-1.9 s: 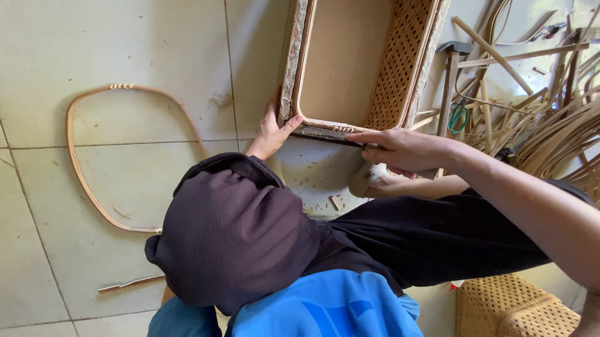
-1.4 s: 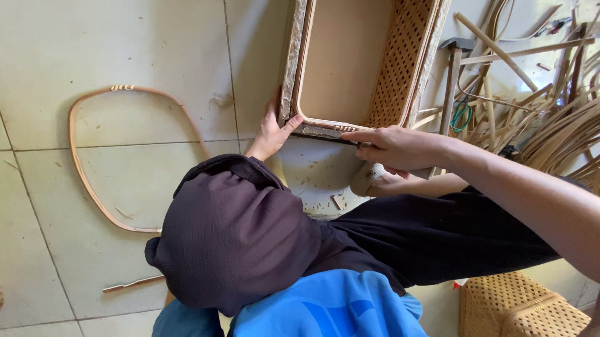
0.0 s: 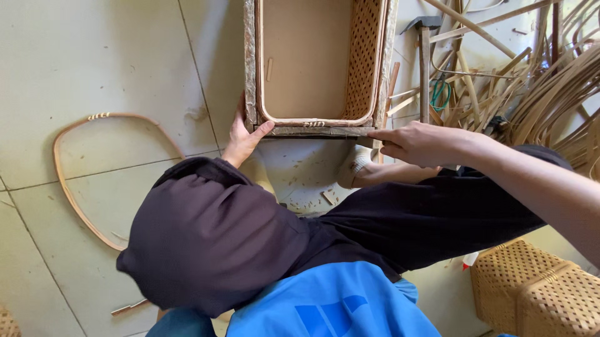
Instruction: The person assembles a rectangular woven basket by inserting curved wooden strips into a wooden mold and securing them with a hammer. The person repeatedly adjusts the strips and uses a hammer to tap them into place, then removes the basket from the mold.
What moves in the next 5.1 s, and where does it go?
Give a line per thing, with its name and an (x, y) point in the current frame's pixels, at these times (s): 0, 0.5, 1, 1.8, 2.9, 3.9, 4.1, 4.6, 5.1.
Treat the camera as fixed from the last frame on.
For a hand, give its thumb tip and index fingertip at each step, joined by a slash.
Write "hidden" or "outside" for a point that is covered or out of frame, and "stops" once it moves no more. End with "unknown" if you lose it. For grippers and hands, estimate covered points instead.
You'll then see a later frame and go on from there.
knife with dark blade: (370, 137) (376, 137) (449, 23) (428, 26) outside outside outside outside outside
right hand: (381, 151)/(369, 134) (384, 169)/(374, 134) (443, 40)/(441, 51) (425, 19)/(421, 32) outside outside outside outside outside

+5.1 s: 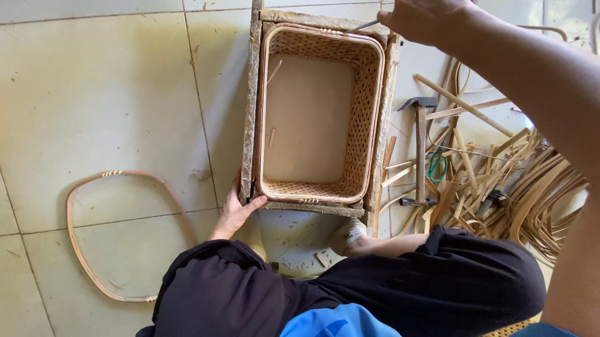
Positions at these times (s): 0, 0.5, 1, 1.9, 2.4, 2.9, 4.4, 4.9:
rectangular woven basket: (319, 114) (319, 114) (319, 114) (319, 114) (319, 114) (319, 114) (319, 114) (317, 101)
knife with dark blade: (382, 21) (353, 12) (354, 14) (331, 5) (323, 5) (359, 21) (403, 157) (403, 157)
right hand: (392, 36)/(391, 26) (363, 22)/(364, 11) (369, 27)/(362, 10) (346, 9)/(356, 7) (339, 11)/(348, 8) (366, 35)/(370, 32) (384, 176)/(386, 162) (302, 182)/(305, 173)

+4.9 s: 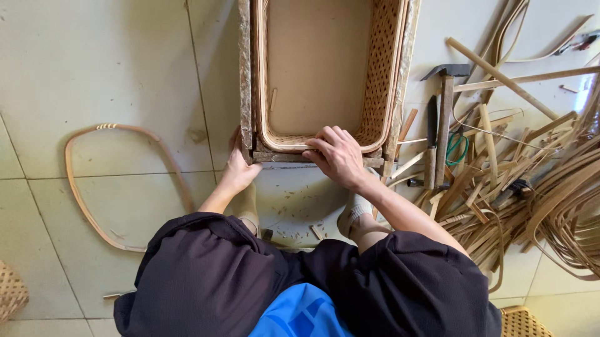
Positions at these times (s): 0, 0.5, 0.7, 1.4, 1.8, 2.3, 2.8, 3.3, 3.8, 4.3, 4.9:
rectangular woven basket: (328, 61) (327, 57) (327, 57) (327, 43) (327, 45) (327, 41) (331, 36) (313, 30) stops
wooden box mold: (324, 70) (323, 67) (321, 66) (324, 52) (324, 52) (324, 52) (324, 52) (324, 52) (297, 43) (298, 54) (302, 58)
left hand: (260, 161)/(246, 127) (252, 162)/(249, 146) (258, 163)/(251, 135) (262, 75)/(251, 31) (259, 73)/(248, 29) (257, 73)/(242, 26) (259, 70)/(244, 22) outside outside outside outside
right hand: (305, 155)/(309, 146) (303, 151)/(307, 142) (306, 153)/(309, 144) (383, 96)/(409, 48) (388, 99)/(411, 52) (391, 98)/(406, 45) (403, 87)/(413, 37) outside outside outside outside

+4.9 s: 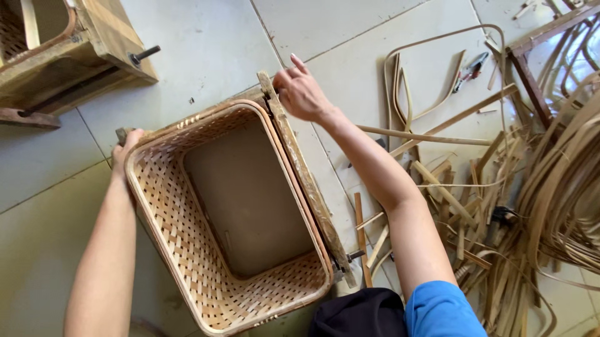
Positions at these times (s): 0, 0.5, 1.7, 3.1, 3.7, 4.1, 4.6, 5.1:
left hand: (142, 133)/(148, 138) (141, 136)/(145, 142) (140, 130)/(139, 136) (132, 131)/(129, 133) (130, 130)/(125, 137) (127, 130)/(123, 137) (126, 127)/(122, 129) (125, 127)/(122, 129)
right hand: (283, 85)/(276, 80) (278, 86)/(275, 85) (286, 63)/(278, 58) (278, 78)/(274, 72) (282, 72)/(272, 66) (278, 72)/(271, 73) (282, 91)/(278, 93) (283, 62)/(271, 59)

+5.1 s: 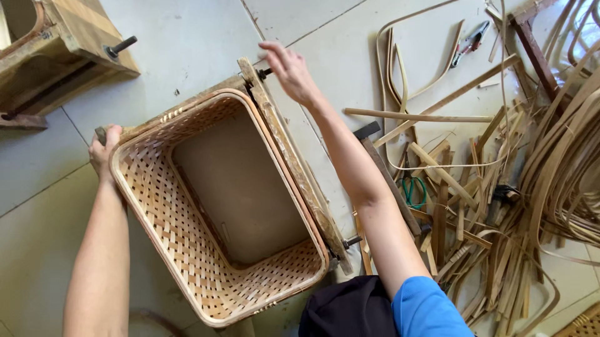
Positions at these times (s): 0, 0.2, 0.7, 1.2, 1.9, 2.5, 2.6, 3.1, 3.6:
rectangular woven basket: (220, 208) (220, 208) (220, 208) (220, 208) (224, 209) (224, 198) (195, 216) (150, 185) (173, 161)
wooden box mold: (234, 198) (234, 197) (234, 195) (231, 198) (217, 278) stops
left hand: (117, 131)/(115, 133) (118, 131)/(118, 134) (118, 129)/(120, 133) (116, 131)/(114, 128) (194, 266)/(167, 230) (181, 262)/(135, 227) (137, 322)/(71, 271) (77, 314)/(67, 248) (150, 252)/(104, 218)
right hand: (272, 53)/(260, 50) (272, 55)/(261, 51) (271, 54)/(261, 50) (230, 66)/(229, 62) (299, 237)/(290, 192) (315, 230)/(301, 198) (323, 243)/(309, 205) (320, 243)/(301, 182) (310, 249)/(314, 204)

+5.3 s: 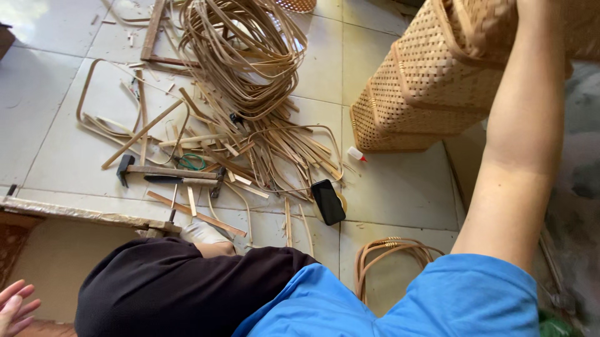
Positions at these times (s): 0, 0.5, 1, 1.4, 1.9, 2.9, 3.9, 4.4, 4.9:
wooden box mold: (61, 267) (61, 267) (61, 267) (61, 267) (80, 270) (116, 258) (108, 264) (121, 261) (131, 249)
short wooden strip scrap: (143, 274) (143, 274) (143, 274) (143, 274) (143, 274) (123, 184) hidden hidden hidden
left hand: (20, 287)/(23, 272) (28, 285)/(33, 270) (28, 310)/(21, 297) (160, 330)/(135, 335) (178, 303)/(182, 300) (179, 309)/(200, 313) (194, 315)/(209, 313) (102, 330)/outside (75, 288)/(32, 302)

